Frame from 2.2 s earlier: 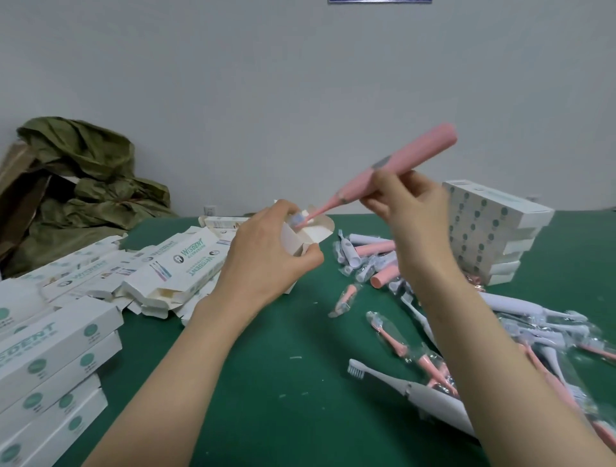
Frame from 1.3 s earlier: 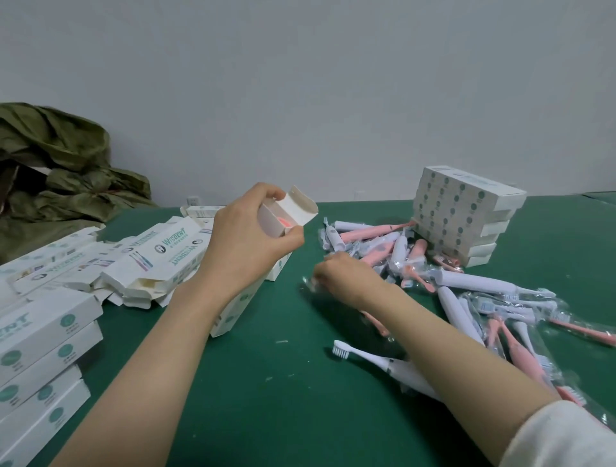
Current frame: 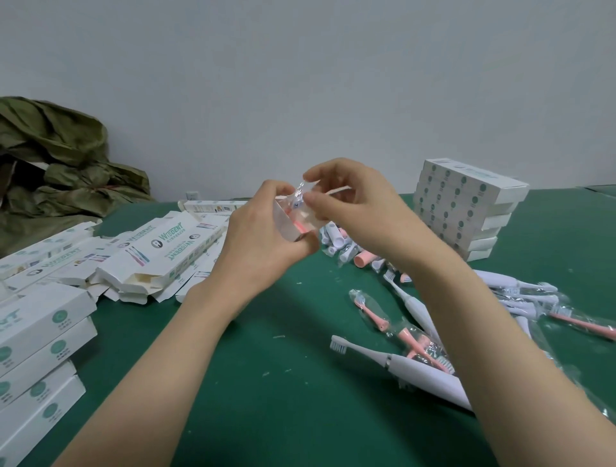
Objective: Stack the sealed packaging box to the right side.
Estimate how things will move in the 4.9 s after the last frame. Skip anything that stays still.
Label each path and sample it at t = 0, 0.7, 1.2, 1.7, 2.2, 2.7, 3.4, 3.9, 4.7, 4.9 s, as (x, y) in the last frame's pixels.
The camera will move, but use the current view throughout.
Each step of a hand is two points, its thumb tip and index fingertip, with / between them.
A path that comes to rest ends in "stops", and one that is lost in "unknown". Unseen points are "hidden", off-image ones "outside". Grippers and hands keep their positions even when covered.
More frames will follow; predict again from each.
white Wisdent toothbrush box: (269, 252) (276, 257) (273, 260) (272, 257) (274, 256) (280, 253) (280, 243) (270, 250) (279, 221) (282, 217)
wrapped pink brush head: (370, 311) (371, 315) (322, 202) (305, 210) hidden hidden hidden hidden hidden hidden
left hand: (315, 232)/(297, 188) (323, 241)/(303, 194) (319, 238)/(300, 195) (317, 239)/(302, 193) (327, 232)/(308, 185) (346, 250)/(307, 192) (319, 248)/(286, 213) (313, 235)/(296, 215) (290, 235)/(266, 226) (294, 228)/(272, 217)
right hand: (304, 195)/(304, 184) (351, 304)/(361, 294) (341, 181)/(345, 175) (316, 203)/(309, 188) (341, 196)/(336, 175) (348, 199)/(330, 210) (319, 212)/(302, 192) (316, 222)/(311, 190) (344, 280)/(354, 290) (342, 280)/(350, 290)

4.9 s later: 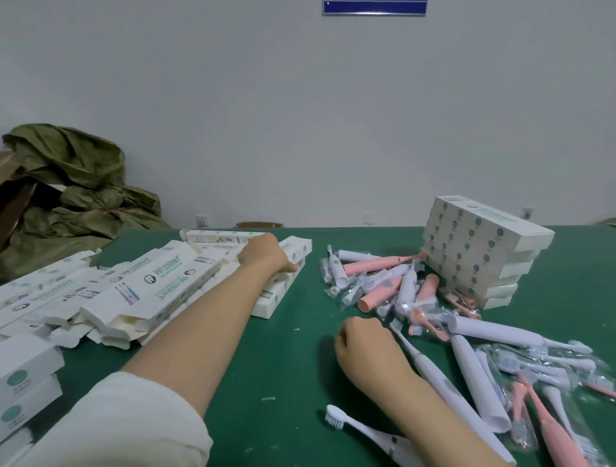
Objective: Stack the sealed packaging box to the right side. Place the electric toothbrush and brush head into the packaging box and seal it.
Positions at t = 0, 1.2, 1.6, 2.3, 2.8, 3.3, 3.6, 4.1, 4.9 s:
white Wisdent toothbrush box: (281, 260) (282, 346) stops
white Wisdent toothbrush box: hidden (207, 294) (185, 249) (246, 255) (266, 288) (237, 333) (251, 316) (243, 315) (305, 269)
left hand: (295, 266)/(274, 254) (212, 304)/(181, 288) (203, 220)/(153, 181) (282, 258)/(256, 182) (331, 287)/(291, 239) (312, 283)/(309, 247) (329, 298)/(302, 246) (315, 294)/(293, 255) (238, 268)/(207, 233)
right hand: (344, 331)/(352, 346) (341, 340)/(349, 354) (338, 337)/(340, 341) (301, 287)/(285, 276) (324, 246)/(293, 233) (319, 244)/(298, 265) (319, 260)/(298, 270) (294, 271)/(289, 233) (379, 284)/(370, 284)

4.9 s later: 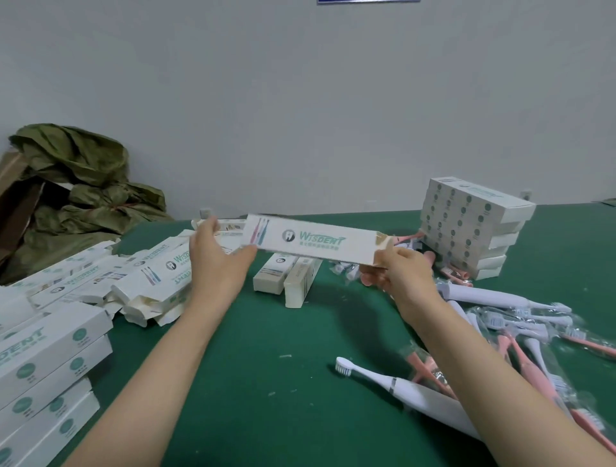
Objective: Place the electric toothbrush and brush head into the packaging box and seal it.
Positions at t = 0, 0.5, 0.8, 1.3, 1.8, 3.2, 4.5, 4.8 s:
white Wisdent toothbrush box: (313, 240) (284, 266) (281, 273) (272, 283) (258, 283) (216, 310) (253, 294) (265, 293)
pink electric toothbrush: hidden hidden hidden hidden hidden (367, 209) (305, 270) (317, 273)
wrapped pink brush head: (425, 293) (425, 293) (425, 293) (425, 293) (425, 293) (425, 293) (422, 279) (344, 233)
left hand: (253, 244)/(223, 214) (317, 248)/(326, 247) (308, 246)/(318, 263) (328, 287)/(333, 269) (309, 271)/(305, 236) (287, 278)/(279, 252) (313, 278)/(311, 244) (322, 285)/(325, 245)
right hand: (378, 255)/(370, 254) (329, 254)/(315, 254) (323, 261)/(310, 263) (336, 263)/(323, 270) (351, 230)/(340, 239) (414, 182)/(414, 174) (410, 262)/(435, 284) (343, 230)/(345, 237)

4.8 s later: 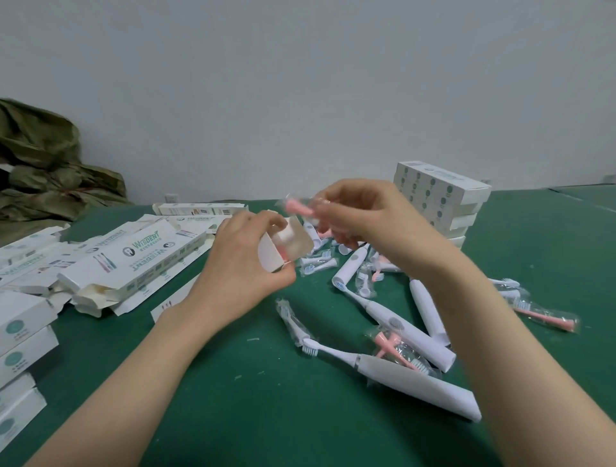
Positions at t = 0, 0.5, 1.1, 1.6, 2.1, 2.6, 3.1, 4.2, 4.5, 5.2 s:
white Wisdent toothbrush box: (229, 275) (244, 278) (237, 277) (239, 272) (240, 271) (254, 266) (260, 258) (273, 255) (270, 251) (278, 259)
pink electric toothbrush: (283, 253) hidden hidden (288, 254) (293, 257) (295, 252) (297, 245) (301, 241) (284, 238) hidden
wrapped pink brush head: (306, 209) (298, 236) hidden hidden hidden hidden hidden hidden hidden hidden
wrapped pink brush head: (395, 351) (395, 351) (395, 351) (403, 354) (345, 211) (307, 235) (300, 212) hidden hidden hidden
left hand: (289, 266)/(291, 224) (308, 272)/(297, 225) (304, 278)/(295, 223) (300, 266)/(283, 215) (304, 268)/(289, 216) (318, 271)/(300, 211) (320, 256)/(294, 197) (333, 280)/(298, 185) (312, 241)/(287, 184) (315, 270)/(294, 231)
right hand: (307, 207)/(311, 215) (305, 231)/(283, 225) (290, 239)/(280, 246) (375, 352)/(390, 333) (323, 197)/(319, 196) (302, 233)/(279, 224) (311, 207)/(313, 193) (323, 195)/(300, 200) (316, 197)/(298, 209) (319, 216)/(308, 190)

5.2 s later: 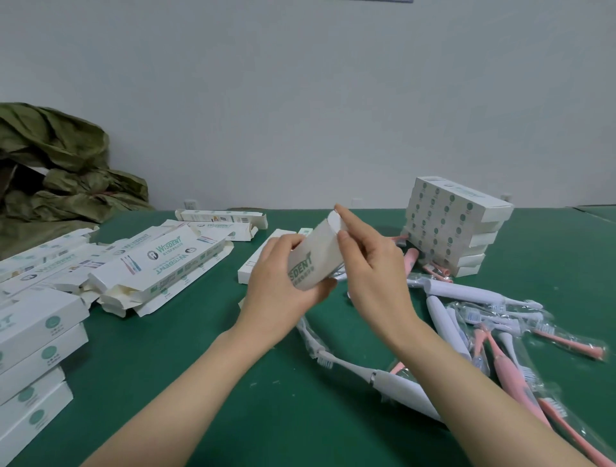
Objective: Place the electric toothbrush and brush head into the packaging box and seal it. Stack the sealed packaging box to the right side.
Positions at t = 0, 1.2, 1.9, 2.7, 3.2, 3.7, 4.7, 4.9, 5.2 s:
white Wisdent toothbrush box: (296, 270) (297, 271) (307, 264) (275, 237) (284, 209) (265, 228) (290, 229) (302, 232) (309, 235)
left hand: (332, 282)/(313, 242) (322, 288)/(308, 233) (305, 296)/(292, 244) (295, 232)/(270, 236) (272, 232)/(270, 212) (264, 256)/(234, 226) (246, 229)/(260, 251) (234, 203)/(263, 229) (278, 257)/(272, 216)
right hand: (339, 229)/(328, 204) (345, 220)/(332, 203) (354, 231)/(341, 221) (333, 304)/(335, 316) (332, 307)/(332, 318) (331, 308)/(330, 318) (351, 219)/(338, 223) (363, 225)/(349, 229) (363, 233)/(352, 244)

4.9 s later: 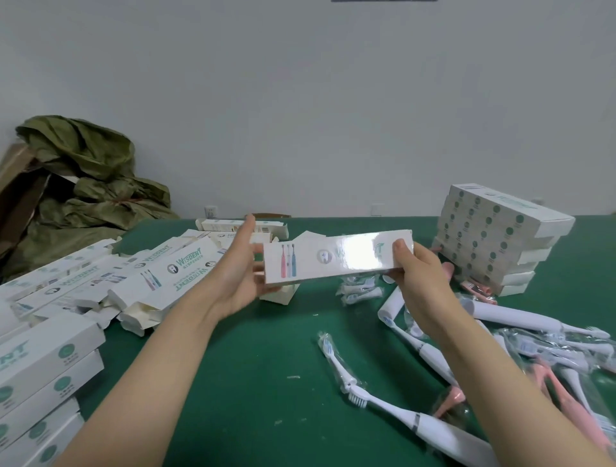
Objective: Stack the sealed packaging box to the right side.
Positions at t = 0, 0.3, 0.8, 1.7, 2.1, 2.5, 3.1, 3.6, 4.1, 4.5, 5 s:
white Wisdent toothbrush box: (338, 256) (350, 259) (303, 239) (276, 242) (292, 235) stops
white Wisdent toothbrush box: (168, 271) (168, 271) (168, 271) (168, 271) (172, 269) (320, 235) (312, 251) (270, 329) (281, 266) (278, 267) (234, 188)
left hand: (258, 217)/(288, 244) (305, 275)/(298, 230) (286, 239)/(249, 241) (299, 269)/(259, 249) (186, 288)/(180, 271) (286, 266)/(286, 219) (293, 291)/(290, 226) (339, 238)/(352, 234) (354, 270)/(350, 207) (351, 264)/(336, 228) (254, 170)/(214, 131)
right hand: (398, 241)/(382, 244) (397, 249)/(385, 261) (360, 308)/(360, 321) (358, 311)/(352, 321) (358, 314)/(350, 323) (392, 230)/(365, 234) (391, 230)/(373, 237) (370, 216)/(358, 202) (347, 216)/(323, 234) (342, 220)/(330, 193) (360, 222)/(354, 237)

